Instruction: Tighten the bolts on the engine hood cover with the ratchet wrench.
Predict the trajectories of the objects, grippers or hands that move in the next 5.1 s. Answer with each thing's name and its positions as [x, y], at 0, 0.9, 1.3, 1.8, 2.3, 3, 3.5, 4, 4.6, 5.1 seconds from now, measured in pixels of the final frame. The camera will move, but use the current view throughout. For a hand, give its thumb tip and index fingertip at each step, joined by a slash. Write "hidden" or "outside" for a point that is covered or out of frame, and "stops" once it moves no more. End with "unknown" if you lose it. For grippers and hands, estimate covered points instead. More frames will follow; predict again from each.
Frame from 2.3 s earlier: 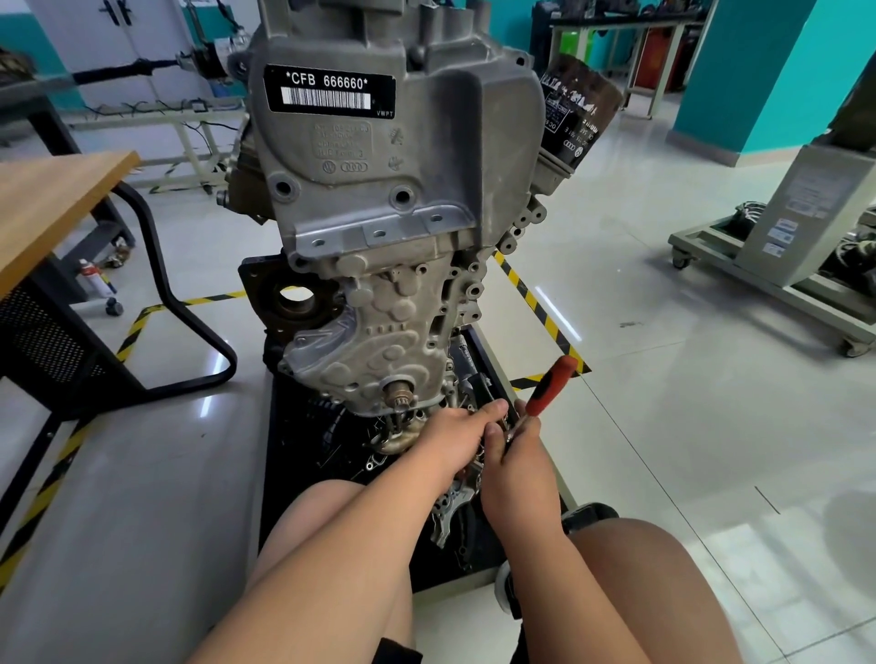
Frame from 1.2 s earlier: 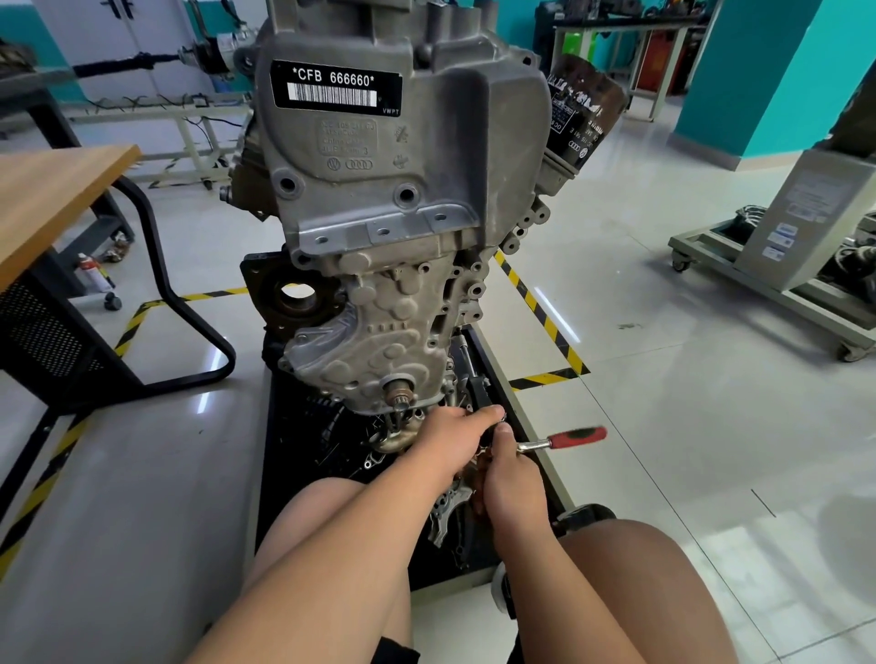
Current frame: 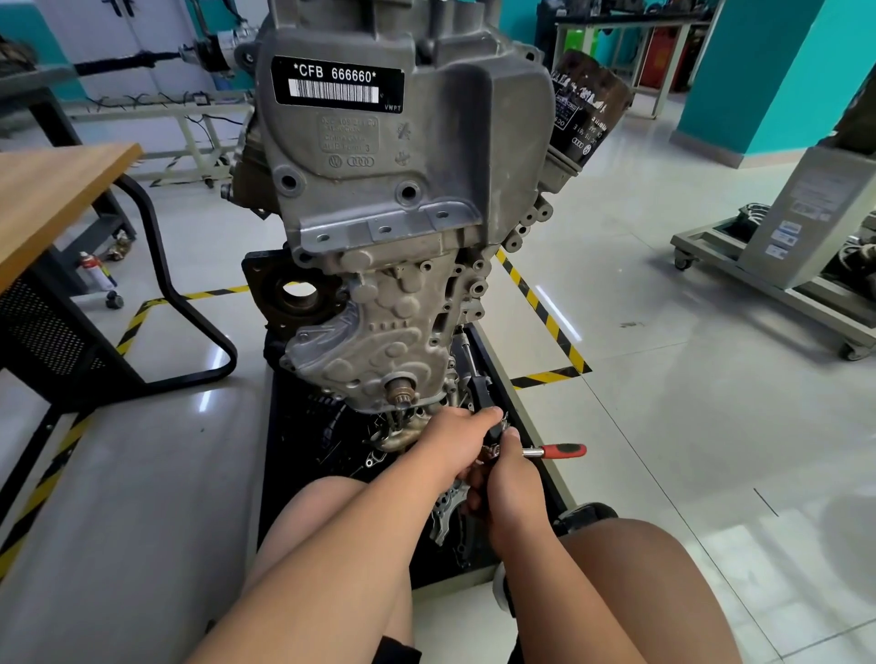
red-handled ratchet wrench with extension: [530, 452] [525, 450] [507, 444] [521, 422] [504, 444] [532, 437] [536, 442] [501, 443] [529, 427] [497, 445]
right hand: [506, 430]/[468, 469] [508, 425]/[475, 442] [515, 423]/[482, 442] [492, 420]/[503, 401] [508, 429]/[482, 450] [508, 423]/[494, 432] [511, 425]/[481, 446] [507, 426]/[478, 443] [500, 420]/[516, 406] [503, 426]/[476, 459]

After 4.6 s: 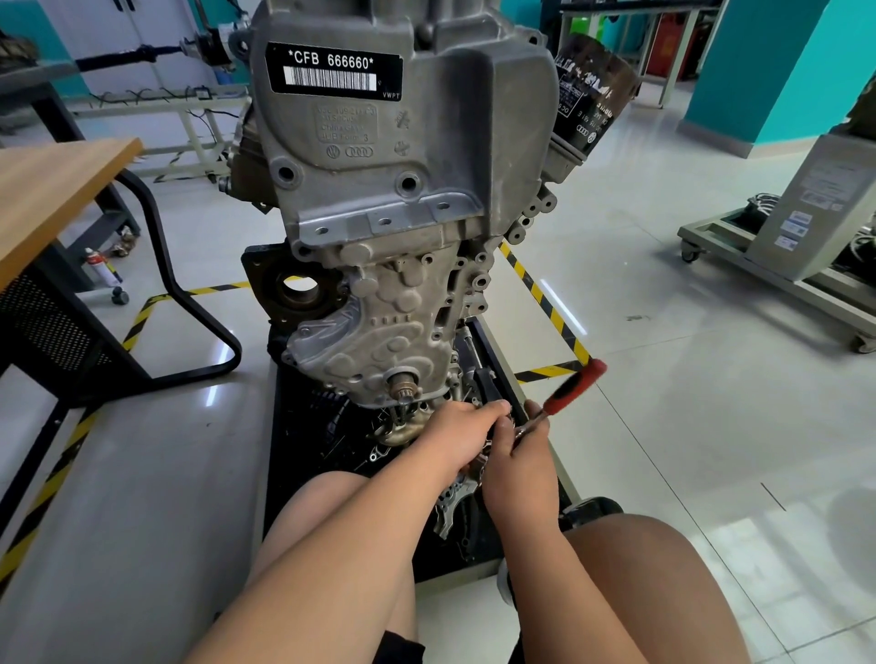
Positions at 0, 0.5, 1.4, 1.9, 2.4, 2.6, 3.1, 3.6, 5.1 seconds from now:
red-handled ratchet wrench with extension: [532, 422] [500, 440] [520, 419] [535, 448] [533, 444] [533, 429] [539, 442] [533, 445] [531, 424]
right hand: [503, 415]/[519, 401] [506, 420]/[478, 454] [490, 417]/[505, 404] [502, 419]/[475, 452] [504, 421]/[469, 458] [502, 418]/[501, 420] [510, 420]/[479, 444] [505, 423]/[475, 458] [499, 420]/[508, 404]

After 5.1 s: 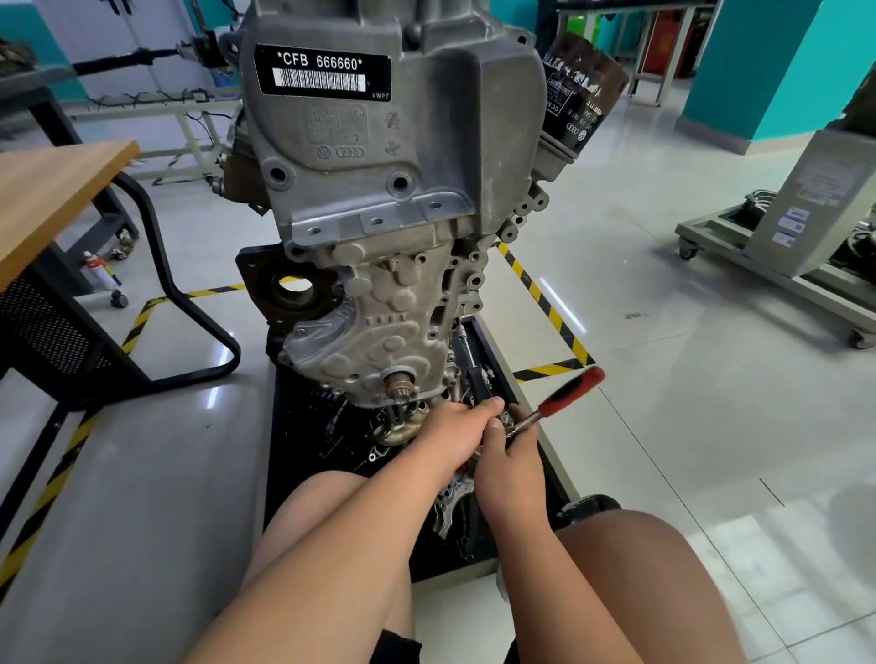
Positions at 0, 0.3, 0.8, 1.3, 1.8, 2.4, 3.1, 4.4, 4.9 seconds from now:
red-handled ratchet wrench with extension: [526, 422] [522, 421] [499, 436] [497, 435] [524, 416] [493, 435] [519, 414] [532, 422] [529, 433]
right hand: [493, 418]/[503, 402] [491, 416]/[496, 399] [502, 421]/[472, 435] [502, 418]/[473, 440] [491, 409]/[505, 394] [499, 416]/[463, 434] [487, 413]/[502, 394] [500, 411]/[505, 405] [497, 418]/[468, 440]

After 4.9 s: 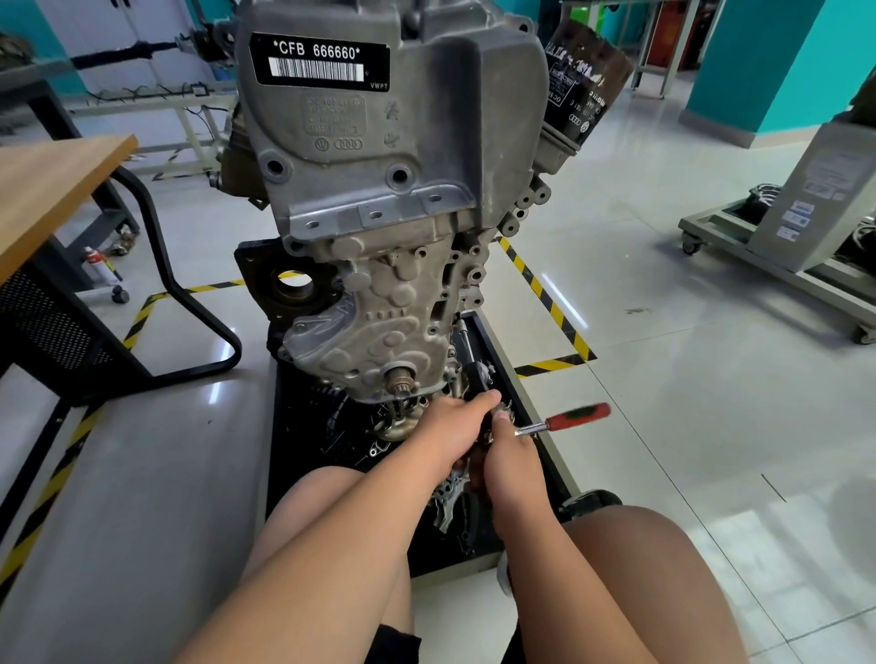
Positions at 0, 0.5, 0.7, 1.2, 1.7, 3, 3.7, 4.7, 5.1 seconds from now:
red-handled ratchet wrench with extension: [530, 429] [530, 434] [513, 409] [515, 416] [531, 420] [474, 396] [494, 389] [505, 399] [534, 414]
left hand: [495, 387]/[487, 421] [491, 389]/[479, 418] [500, 384]/[496, 414] [490, 390]/[491, 414] [476, 398]/[470, 421] [476, 384]/[486, 400] [451, 398]/[463, 404] [431, 394]/[442, 384] [435, 385]/[441, 383]
right hand: [498, 413]/[468, 436] [496, 413]/[465, 444] [486, 409]/[495, 384] [494, 397]/[476, 403] [489, 404]/[468, 412] [465, 387]/[458, 385] [472, 380]/[466, 395] [476, 392]/[473, 399] [497, 414]/[494, 404]

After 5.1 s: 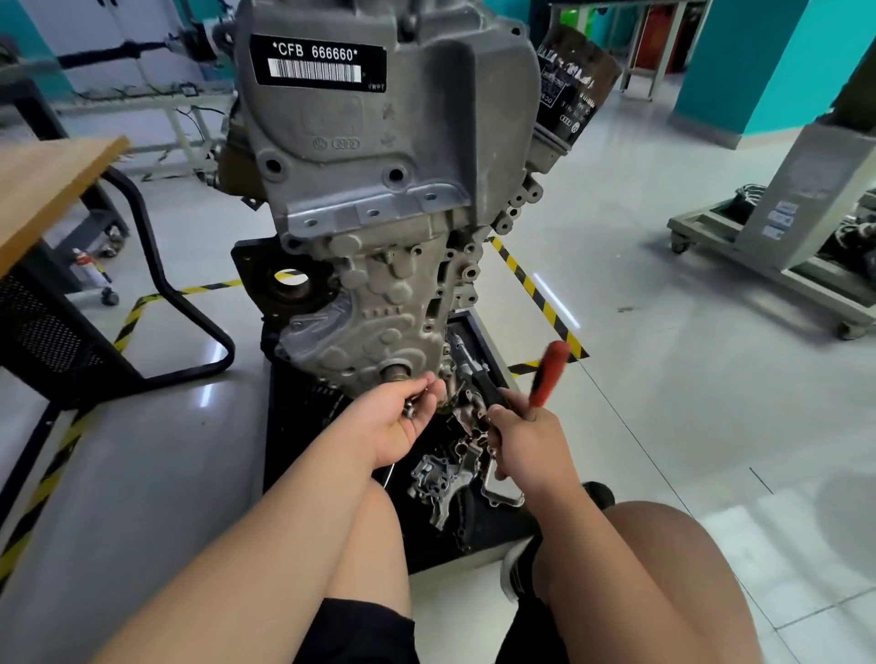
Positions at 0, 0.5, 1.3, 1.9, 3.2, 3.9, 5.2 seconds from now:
red-handled ratchet wrench with extension: [528, 408] [559, 396] [550, 399] [558, 403] [530, 395] [536, 390] [528, 384]
handful of metal bolts: [409, 407] [395, 400] [361, 395] hidden hidden hidden hidden
small metal bolt: hidden [410, 383] [375, 367] [390, 388] [463, 293] stops
left hand: [432, 381]/[438, 379] [405, 390]/[417, 369] [371, 361]/[374, 368] [389, 369]/[383, 378] [458, 287]/[475, 288] [461, 287]/[477, 287] [468, 285]/[481, 290]
right hand: [493, 409]/[489, 399] [507, 391]/[495, 381] [504, 412]/[475, 417] [511, 427]/[486, 420] [505, 385]/[509, 372] [508, 379]/[498, 355] [508, 372]/[500, 373]

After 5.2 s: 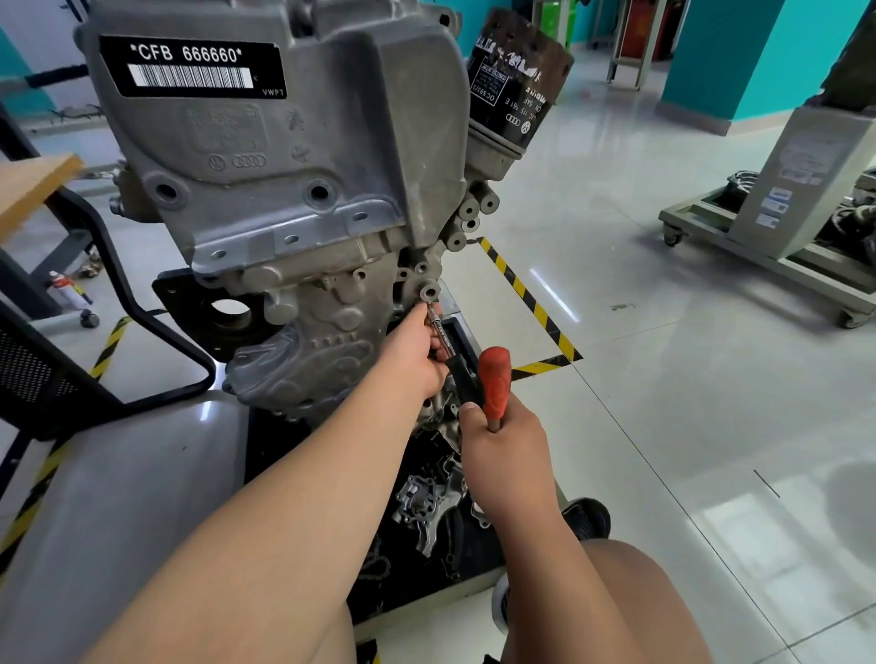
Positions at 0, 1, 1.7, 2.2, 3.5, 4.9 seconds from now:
red-handled ratchet wrench with extension: [491, 420] [504, 435] [516, 427] [465, 449] [464, 447] [503, 445]
left hand: [431, 303]/[444, 309] [460, 377]/[470, 405] [456, 377]/[471, 407] [456, 397]/[457, 426] [460, 407]/[456, 441] [455, 418]/[451, 442]
right hand: [470, 406]/[457, 410] [449, 407]/[437, 440] [480, 415]/[455, 426] [464, 423]/[431, 445] [467, 421]/[423, 445] [468, 421]/[430, 460]

